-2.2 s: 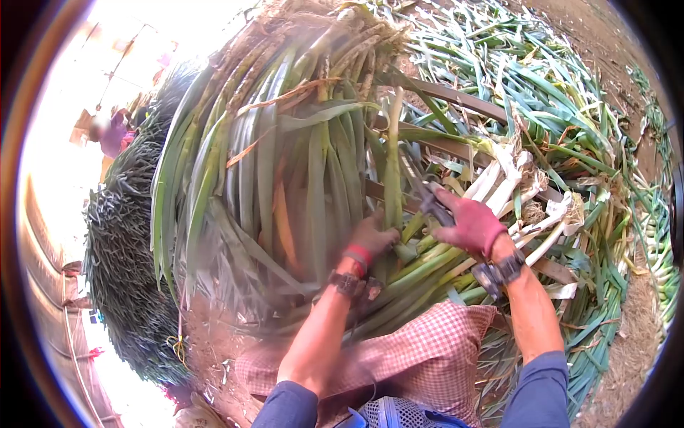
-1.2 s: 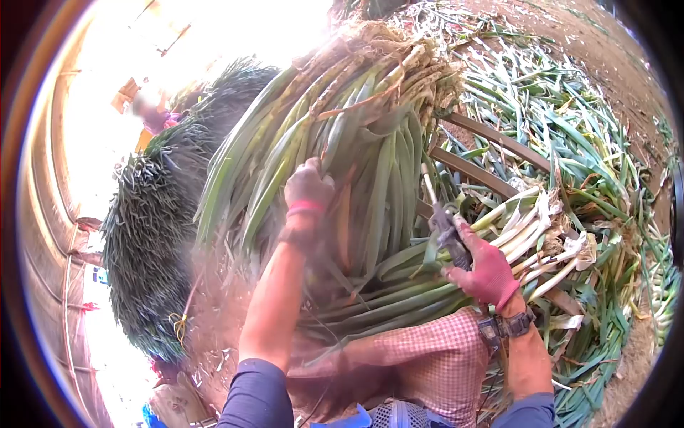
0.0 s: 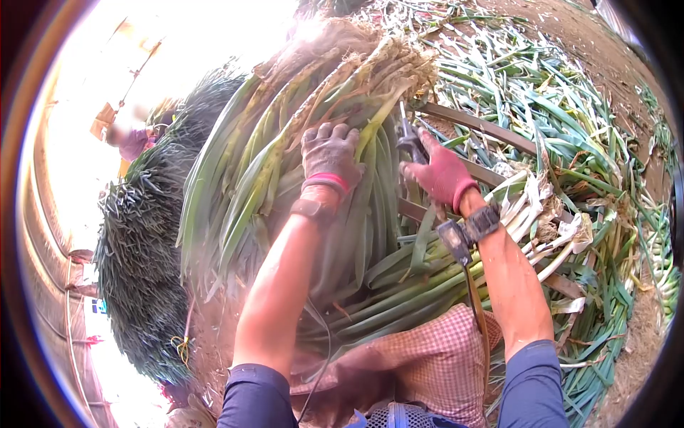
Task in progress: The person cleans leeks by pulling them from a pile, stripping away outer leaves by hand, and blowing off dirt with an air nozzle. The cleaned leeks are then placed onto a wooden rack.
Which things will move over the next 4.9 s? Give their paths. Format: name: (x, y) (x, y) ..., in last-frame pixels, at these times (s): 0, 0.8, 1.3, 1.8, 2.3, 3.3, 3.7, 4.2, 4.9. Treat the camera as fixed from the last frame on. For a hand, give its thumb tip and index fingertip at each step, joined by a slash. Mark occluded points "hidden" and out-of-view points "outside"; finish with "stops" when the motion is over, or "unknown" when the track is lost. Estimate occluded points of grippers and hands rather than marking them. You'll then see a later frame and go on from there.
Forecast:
air nozzle gun: (411, 144) (403, 171) (408, 210) (417, 237) (446, 229) (341, 208) (334, 133) (367, 248) (428, 195)
leek: (361, 142) (356, 161) (360, 176) (385, 210) (419, 288) (419, 288) (419, 288) hidden hidden
leek: (271, 155) (271, 155) (271, 155) (271, 155) (271, 155) (298, 179) (300, 178) (342, 205) (426, 276)
left hand: (363, 162)/(355, 129) (361, 178)/(340, 168) (364, 190)/(343, 183) (391, 230)/(366, 226) (342, 201)/(334, 191) (317, 197)/(295, 182) (320, 201)/(301, 181) (348, 217)/(332, 214) (377, 157)/(362, 146)
right hand: (406, 165)/(424, 128) (403, 196)/(418, 153) (409, 242)/(421, 189) (423, 273)/(432, 212) (446, 266)/(459, 211) (358, 248)/(357, 187) (343, 168)/(350, 116) (386, 287)/(382, 224) (434, 240)/(440, 183)

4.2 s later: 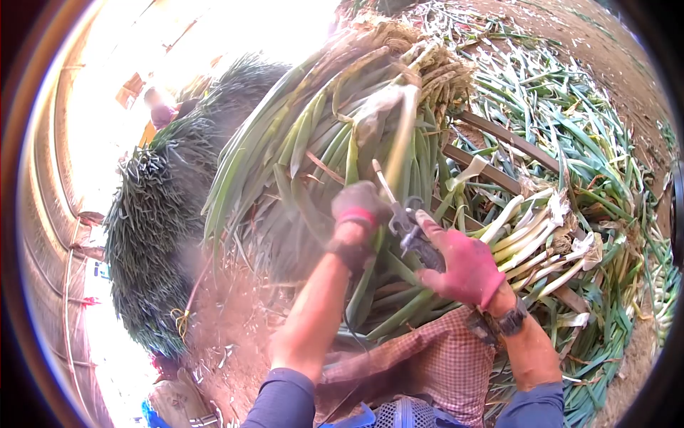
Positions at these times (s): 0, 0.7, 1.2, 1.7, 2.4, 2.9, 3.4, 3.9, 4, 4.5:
air nozzle gun: (409, 229) (466, 190) (440, 193) (435, 137) (496, 207) (447, 206) (443, 176) (451, 146) (454, 151) (470, 211)
leek: (389, 187) (462, 259) (462, 259) (462, 259) (462, 259) hidden hidden hidden hidden hidden
leek: hidden (415, 133) (411, 159) (410, 167) (473, 226) hidden hidden hidden hidden hidden
leek: hidden hidden hidden hidden (394, 97) (402, 136) (409, 141) (410, 146) (411, 149) (423, 178)
left hand: (388, 203)/(371, 199) (421, 151)/(407, 139) (415, 173)/(396, 155) (417, 186)/(394, 167) (418, 170)/(415, 154) (391, 149)/(378, 125) (404, 157)/(389, 138) (406, 159)/(389, 141) (406, 161)/(388, 142) (419, 194)/(405, 178)
right hand: (423, 268)/(426, 209) (467, 231)/(477, 181) (447, 228)/(452, 180) (438, 163)/(448, 126) (488, 236)/(504, 193) (452, 247)/(463, 192) (439, 202)/(455, 162) (447, 162)/(464, 136) (450, 174)/(465, 145) (467, 239)/(483, 195)

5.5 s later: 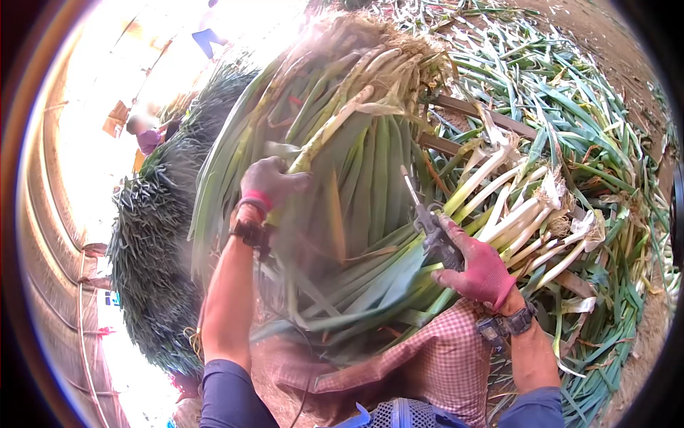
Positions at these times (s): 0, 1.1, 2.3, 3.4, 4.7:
air nozzle gun: (433, 230) (377, 201) (442, 202) (467, 241) (377, 155)
leek: (301, 163) (331, 176) (439, 243) (439, 283) (439, 283)
left hand: (306, 175)/(284, 170) (343, 192)/(314, 180) (436, 265)/(424, 253) (316, 174)/(295, 157) (354, 171)/(333, 156)
right hand: (438, 273)/(445, 214) (379, 239)/(393, 181) (445, 247)/(456, 184) (469, 277)/(479, 218) (387, 187)/(392, 138)

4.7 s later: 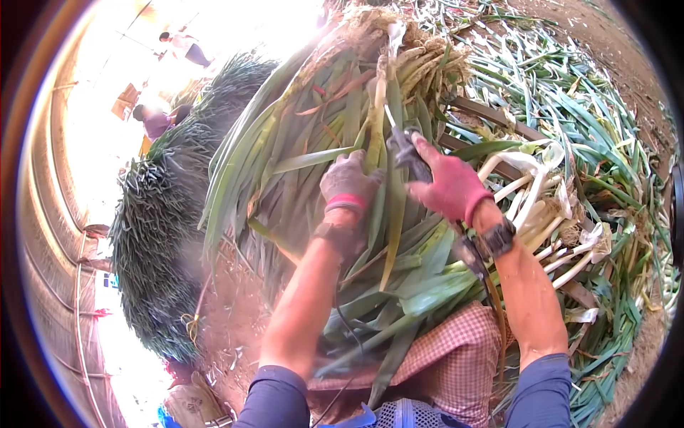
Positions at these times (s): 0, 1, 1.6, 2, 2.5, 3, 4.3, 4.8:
air nozzle gun: (405, 151) (413, 147) (468, 208) (491, 213) (419, 181) (435, 123) (451, 172) (453, 190)
leek: (375, 155) (376, 176) (474, 247) (454, 253) (454, 253) (454, 253) (454, 253) hidden
leek: hidden hidden hidden hidden (384, 126) (390, 114) (401, 197) (449, 254)
left hand: (378, 165)/(356, 148) (384, 184)/(366, 177) (458, 260)/(449, 255) (353, 164)/(334, 156) (361, 164)/(350, 142) (383, 127)/(375, 120) (409, 206)/(391, 202) (438, 265)/(428, 251)
right hand: (413, 184)/(420, 135) (418, 181)/(428, 132) (472, 246)/(481, 186) (492, 252)/(505, 192) (422, 212)/(434, 161) (431, 145)/(446, 111) (446, 199)/(465, 164) (455, 226)/(470, 169)

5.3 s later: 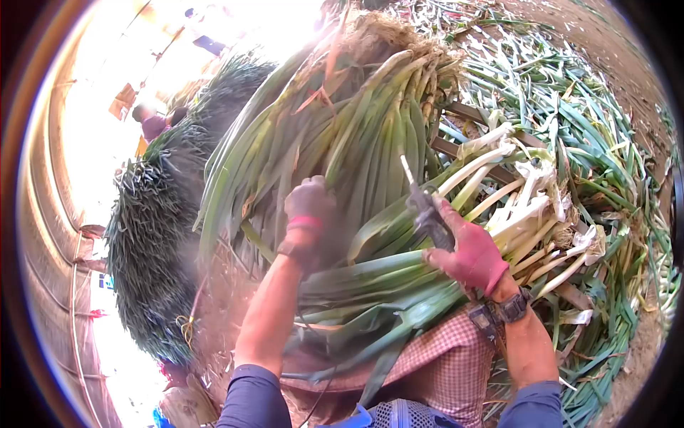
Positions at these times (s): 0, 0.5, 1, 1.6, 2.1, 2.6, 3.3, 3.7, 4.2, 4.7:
air nozzle gun: (425, 213) (427, 200) (400, 205) (372, 214) (382, 139) (396, 173) (499, 201) (476, 217) (447, 222) (446, 214)
leek: (351, 120) (347, 136) (335, 135) (343, 150) (343, 146) (346, 168) (442, 233) hidden hidden hidden
leek: hidden hidden hidden hidden hidden hidden (429, 146) (429, 146) (400, 188) (404, 178)
left hand: (332, 188)/(318, 183) (383, 241)/(358, 245) (336, 145)/(322, 135) (350, 170)/(336, 164) (348, 163)/(335, 153) (356, 181)/(343, 171) (438, 237)/(428, 227) (416, 176)/(408, 150) (347, 223)/(340, 199) (354, 223)/(348, 203)
right hand: (428, 254)/(439, 194) (423, 237)/(440, 179) (404, 243)/(416, 182) (377, 253)/(388, 196) (377, 163)/(397, 123) (398, 208)/(414, 157) (489, 228)/(512, 181) (474, 247)/(493, 196) (444, 255)/(460, 205) (444, 240)/(460, 199)

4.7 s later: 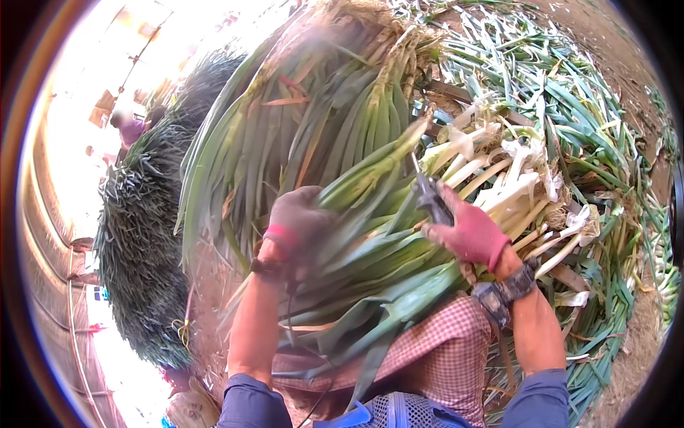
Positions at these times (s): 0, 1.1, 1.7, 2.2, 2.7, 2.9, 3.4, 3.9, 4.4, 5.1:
air nozzle gun: (431, 199) (439, 191) (398, 120) (404, 83) (448, 177) (457, 172) (423, 138) (414, 79) (430, 131) (477, 188)
leek: (383, 163) (405, 204) (394, 165) (394, 165) hidden hidden hidden hidden hidden hidden
leek: hidden (380, 96) (366, 94) (374, 92) (402, 135) (437, 160) (438, 180) stops
leek: hidden hidden hidden hidden hidden (386, 92) (386, 92) (389, 81) (396, 99) (427, 142)
left hand: (333, 214)/(326, 193) (367, 278)/(363, 245) (360, 118)/(358, 116) (374, 111)/(362, 106) (412, 151)/(390, 149) (431, 182)/(418, 176) (408, 139)/(400, 137) (399, 105)/(379, 94) (398, 120)/(386, 114) (420, 162)/(406, 156)
right hand: (430, 227)/(445, 182) (438, 229)/(454, 169) (401, 142)/(412, 104) (404, 101)/(414, 68) (449, 213)/(456, 154) (459, 210)/(469, 153) (432, 164)/(435, 119) (416, 94)/(422, 62) (435, 155)/(438, 116) (479, 225)/(489, 175)

